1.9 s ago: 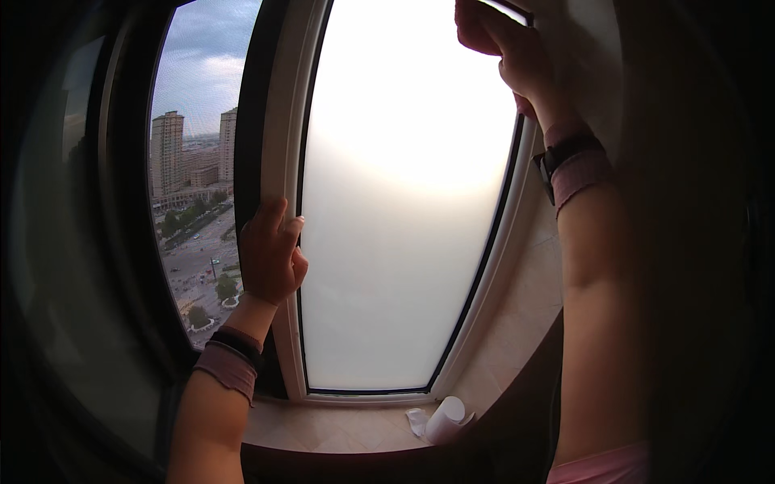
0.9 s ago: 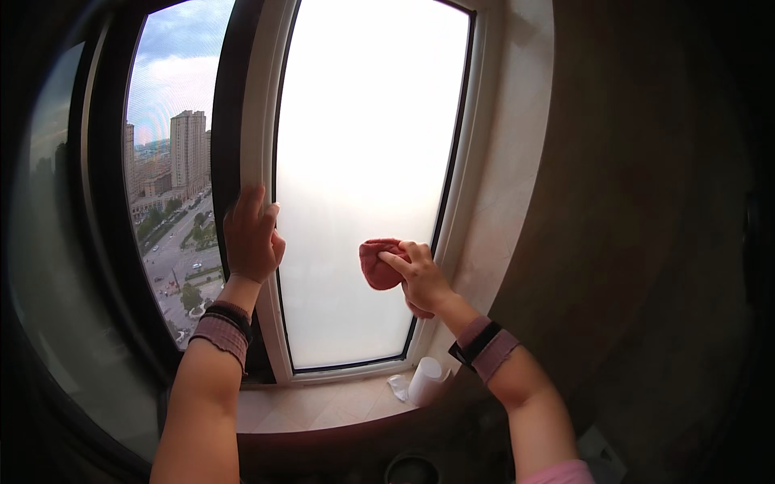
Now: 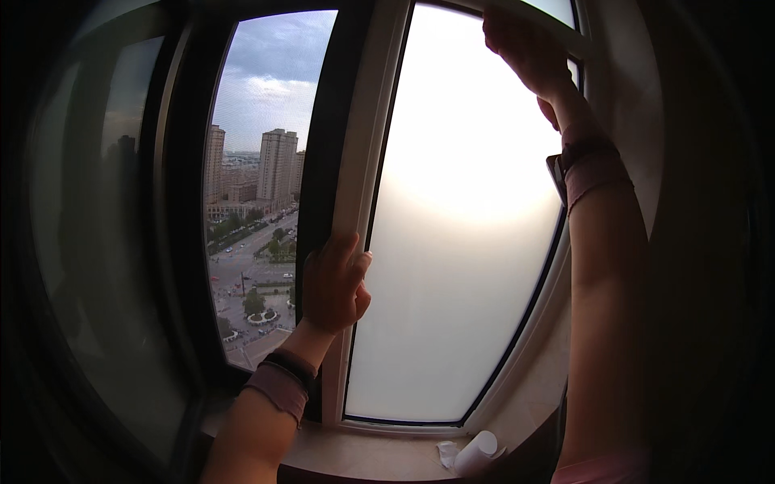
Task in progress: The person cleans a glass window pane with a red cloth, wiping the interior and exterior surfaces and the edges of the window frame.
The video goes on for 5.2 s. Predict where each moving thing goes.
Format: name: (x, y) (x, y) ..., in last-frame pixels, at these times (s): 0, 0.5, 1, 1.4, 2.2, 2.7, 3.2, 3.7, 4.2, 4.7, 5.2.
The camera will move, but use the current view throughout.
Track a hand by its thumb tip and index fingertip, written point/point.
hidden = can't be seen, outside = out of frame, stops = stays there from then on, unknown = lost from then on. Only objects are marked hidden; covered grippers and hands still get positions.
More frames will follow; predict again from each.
red cleaning cloth: (518, 42) (484, 179) (433, 346) (491, 19) (459, 55) (434, 276) (437, 192) (434, 8) (430, 96) (405, 242) (377, 319)
left hand: (355, 280)/(365, 257) (346, 279)/(357, 256) (356, 276)/(364, 255) (360, 282)/(367, 259) (351, 280)/(361, 258) (357, 280)/(365, 254) (357, 282)/(366, 259) (356, 281)/(364, 259) (356, 282)/(365, 257) (379, 315)/(371, 256) (327, 372)/(311, 337)
right hand: (498, 44)/(508, 37) (465, 202)/(474, 170) (443, 358)/(429, 345) (500, 39)/(486, 11) (419, 61)/(442, 45) (415, 293)/(410, 281) (436, 202)/(433, 191) (395, 3)/outside (397, 91)/(403, 86) (383, 259)/(377, 233) (381, 334)/(367, 322)

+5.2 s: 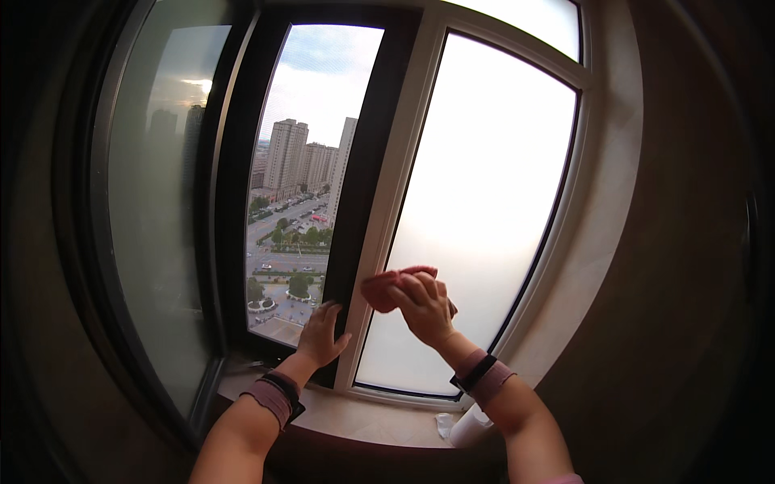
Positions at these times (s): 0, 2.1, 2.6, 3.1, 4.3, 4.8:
red cleaning cloth: (400, 289) (386, 232) (383, 253) (376, 276) (459, 13) (457, 70)
left hand: (347, 336)/(336, 304) (365, 343)/(340, 316) stops
right hand: (400, 302)/(392, 290) (367, 251)/(366, 227) (365, 270)/(362, 250) (360, 291)/(356, 271) (445, 10)/outside (424, 59)/(433, 36)

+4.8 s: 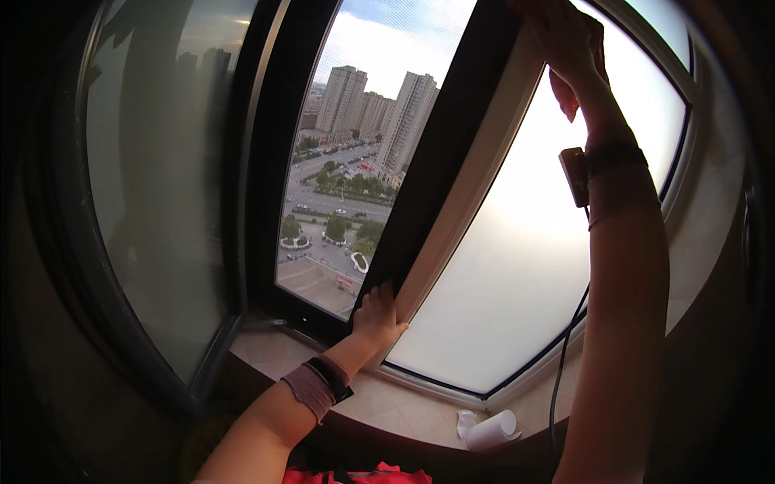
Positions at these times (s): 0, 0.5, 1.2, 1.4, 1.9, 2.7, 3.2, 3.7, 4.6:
red cleaning cloth: (567, 42) (525, 116) (434, 270) (409, 317) (386, 354) (442, 243) (382, 355) (369, 389) (411, 304)
left hand: (405, 327)/(384, 288) (391, 327)/(379, 286) (334, 372)/(332, 361) stops
right hand: (531, 20)/outside (498, 115)/(504, 83) (415, 283)/(411, 265) (393, 325)/(387, 309) (381, 365)/(371, 348) (427, 265)/(427, 242) (376, 369)/(364, 356) (385, 389)/(366, 375) (402, 324)/(396, 310)

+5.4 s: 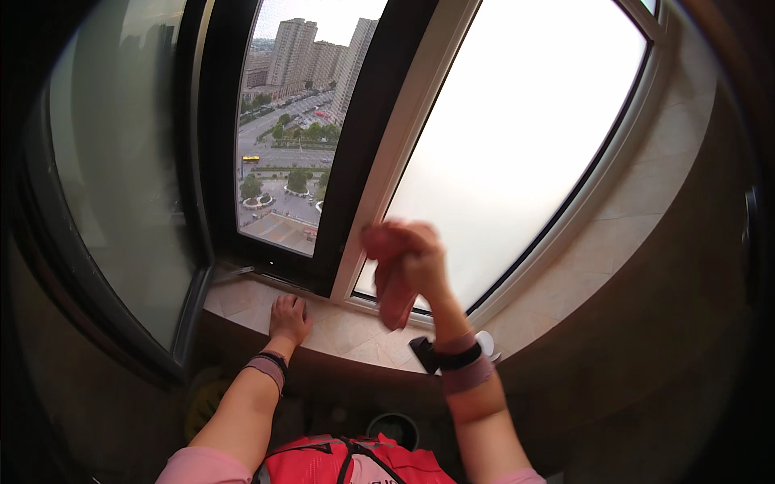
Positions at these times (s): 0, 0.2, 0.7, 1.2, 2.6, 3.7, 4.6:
red cleaning cloth: (392, 266) (493, 93) (467, 124) (387, 270) (450, 215) (487, 215) (418, 311)
right hand: (411, 251)/(392, 230) (521, 94)/(512, 57) (442, 139)/(444, 107) (382, 291)/(372, 272) (435, 230)/(445, 201) (514, 219)/(501, 193) (412, 319)/(413, 304)

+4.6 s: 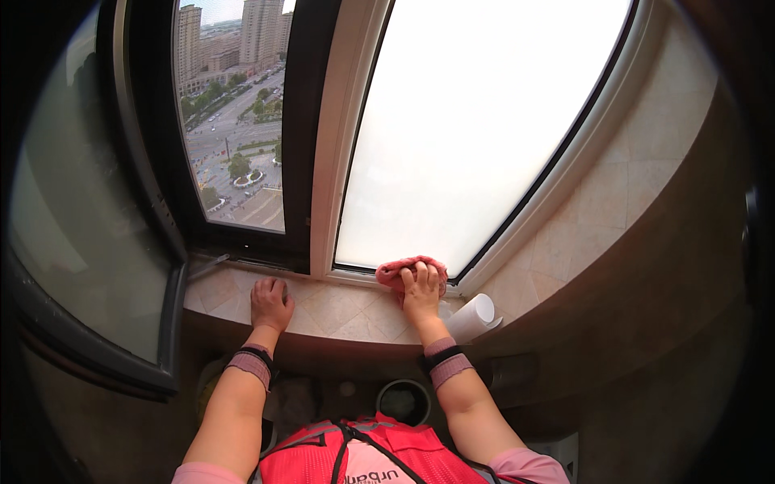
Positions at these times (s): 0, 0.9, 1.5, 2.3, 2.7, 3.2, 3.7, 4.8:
red cleaning cloth: (409, 273) (525, 152) (438, 266) (535, 188) (453, 276) (351, 267) (443, 279) (321, 293)
right hand: (404, 283)/(403, 267) (514, 163)/(537, 145) (444, 258)/(470, 246) (510, 192)/(535, 180) (440, 276)/(465, 270) (350, 290)/(355, 267) (441, 287)/(460, 276) (329, 290)/(337, 274)

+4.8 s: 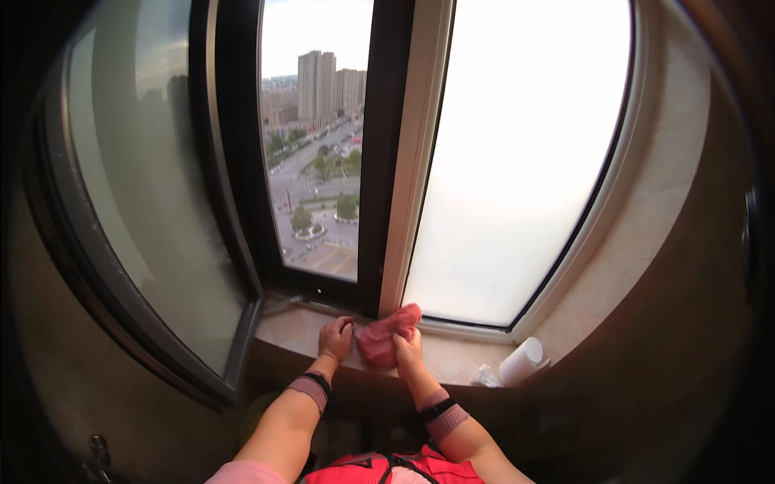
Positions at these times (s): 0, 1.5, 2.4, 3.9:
red cleaning cloth: (386, 335) hidden (392, 260) (299, 338)
left hand: (355, 325)/(355, 319) outside (400, 283)/(421, 268) (303, 358)/(309, 335)
right hand: (394, 333)/(402, 319) (422, 347)/(422, 346) stops

